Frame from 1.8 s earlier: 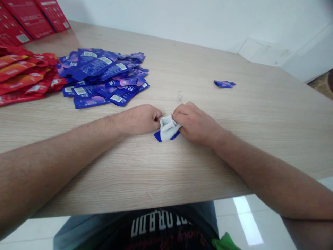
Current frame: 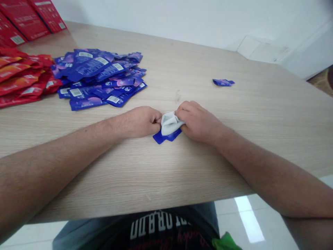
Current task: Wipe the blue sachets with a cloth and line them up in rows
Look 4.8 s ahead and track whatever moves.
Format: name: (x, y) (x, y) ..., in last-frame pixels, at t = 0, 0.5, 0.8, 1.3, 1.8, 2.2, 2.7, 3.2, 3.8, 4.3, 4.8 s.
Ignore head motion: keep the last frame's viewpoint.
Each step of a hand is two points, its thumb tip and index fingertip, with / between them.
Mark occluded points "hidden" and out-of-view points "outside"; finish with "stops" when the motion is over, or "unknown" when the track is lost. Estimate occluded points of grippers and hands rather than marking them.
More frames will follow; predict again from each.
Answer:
white cloth: (171, 123) (172, 138) (175, 132) (184, 114) (183, 115) (180, 118) (193, 103) (204, 91) (189, 126) (193, 120) (186, 123)
blue sachet: (168, 133) (168, 127) (168, 126) (119, 58) (82, 64) (81, 59) stops
blue sachet: (223, 83) (223, 83) (223, 83) (223, 83) (223, 83) (223, 83) (208, 88) (194, 92) (172, 143) (168, 129) (164, 136)
left hand: (158, 129)/(158, 132) (158, 128)/(157, 132) (159, 128)/(156, 132) (101, 53)/(100, 62) (70, 64)/(63, 70) (153, 120)/(150, 125) (155, 122)/(151, 127) (154, 122)/(152, 125) (151, 137)/(166, 131) (154, 139)/(157, 129) (154, 134)/(152, 136)
right hand: (184, 121)/(180, 120) (183, 131)/(176, 131) (185, 128)/(177, 128) (193, 115)/(186, 114) (193, 115)/(184, 114) (190, 116)/(182, 115) unknown

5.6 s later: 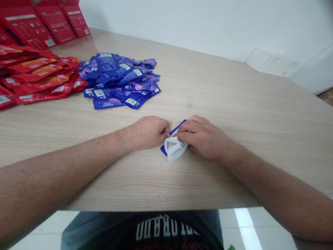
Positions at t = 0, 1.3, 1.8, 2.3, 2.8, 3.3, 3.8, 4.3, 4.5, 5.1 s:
white cloth: (175, 148) (168, 161) (175, 147) (170, 159) (175, 143) (180, 134) (180, 150) (184, 145) (171, 160) (169, 159)
blue sachet: (175, 133) (175, 132) (177, 132) (175, 133) (171, 145) (176, 144) (173, 139) (177, 133) (176, 131) (177, 128)
right hand: (181, 142)/(175, 141) (178, 148)/(173, 148) (179, 143)/(173, 142) (181, 145)/(174, 146) (185, 135)/(178, 135) (189, 134)/(182, 132) (194, 138)/(184, 138) (190, 143)/(182, 143) (182, 146)/(176, 147) (180, 145)/(175, 145)

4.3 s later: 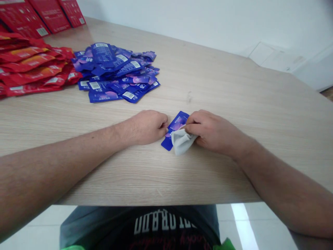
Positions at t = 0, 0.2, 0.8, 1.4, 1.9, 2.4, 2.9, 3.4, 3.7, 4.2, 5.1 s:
white cloth: (182, 141) (168, 155) (167, 155) (166, 157) (171, 145) (171, 145) (169, 153) (178, 132) (179, 128) (175, 135) (202, 100)
blue sachet: (175, 128) (174, 126) (175, 123) (176, 123) (175, 121) (174, 120) (175, 123) (175, 135) (175, 137) (174, 137) (174, 106)
left hand: (164, 130)/(163, 132) (165, 129)/(163, 132) (164, 130)/(163, 132) (165, 129)/(163, 131) (164, 129)/(163, 131) (164, 129)/(163, 132) (164, 131)/(164, 133) (165, 134)/(163, 136) (164, 134)/(163, 137) (164, 134)/(163, 137) (161, 114)/(158, 118)
right hand: (188, 138)/(180, 138) (181, 141)/(174, 143) (178, 141)/(173, 141) (177, 142)/(172, 142) (177, 139)/(171, 138) (177, 140)/(170, 139) (179, 137)/(172, 137) (185, 131)/(177, 131) (185, 129)/(178, 128) (188, 128)/(180, 128) (204, 106)/(200, 102)

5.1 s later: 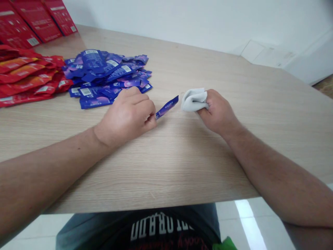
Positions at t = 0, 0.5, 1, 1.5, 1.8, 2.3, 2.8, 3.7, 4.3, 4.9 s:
white cloth: (194, 100) (193, 102) (181, 122) (161, 143) (172, 134) (172, 142) (164, 150) (166, 152) (174, 128) (172, 131)
blue sachet: (166, 108) (172, 129) (169, 134) (162, 133) (165, 141) (163, 142) (169, 127) (170, 126) (169, 140) (168, 140)
left hand: (153, 116)/(151, 121) (162, 132)/(160, 127) (161, 137)/(156, 129) (158, 128)/(156, 133) (156, 133)/(156, 135) stops
right hand: (197, 106)/(192, 103) (195, 108)/(191, 104) (192, 123)/(182, 120) (172, 134)/(169, 134) (179, 132)/(175, 132) (181, 136)/(176, 137) (176, 139)/(171, 139) (171, 145)/(166, 145) (182, 127)/(173, 126) (180, 131)/(174, 130)

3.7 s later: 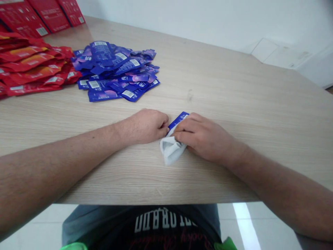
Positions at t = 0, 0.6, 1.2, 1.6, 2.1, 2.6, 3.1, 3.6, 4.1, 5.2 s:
white cloth: (172, 149) (180, 125) (179, 129) (173, 144) (170, 146) (169, 158) (184, 134) (182, 140) (169, 152) (168, 152)
blue sachet: (176, 124) (175, 137) (174, 137) (171, 132) (175, 123) (173, 128) (173, 130) (174, 127) (175, 122) (176, 120)
right hand: (178, 143)/(173, 143) (189, 125)/(179, 123) (187, 129)/(180, 128) (182, 136)/(178, 135) (176, 140)/(171, 139) (181, 138)/(175, 139) (191, 132)/(181, 132) (192, 132)/(182, 132) (178, 137)/(173, 137) (174, 142)/(169, 142)

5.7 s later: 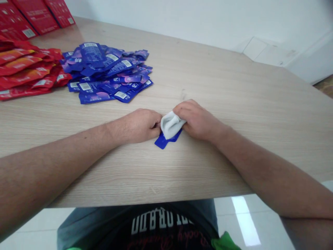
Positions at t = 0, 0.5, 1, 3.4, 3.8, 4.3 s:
white cloth: (171, 124) (175, 127) (172, 133) hidden hidden hidden
blue sachet: (169, 135) (167, 137) (165, 129) (152, 92) stops
left hand: (159, 130)/(157, 133) (158, 130)/(156, 133) (158, 130)/(155, 131) outside (129, 105)/(141, 102) (145, 113)/(150, 114)
right hand: (178, 127)/(169, 126) (187, 123)/(177, 121) (187, 126)/(178, 123) (172, 130)/(169, 112) (174, 127)/(168, 112) (157, 110)/(150, 85)

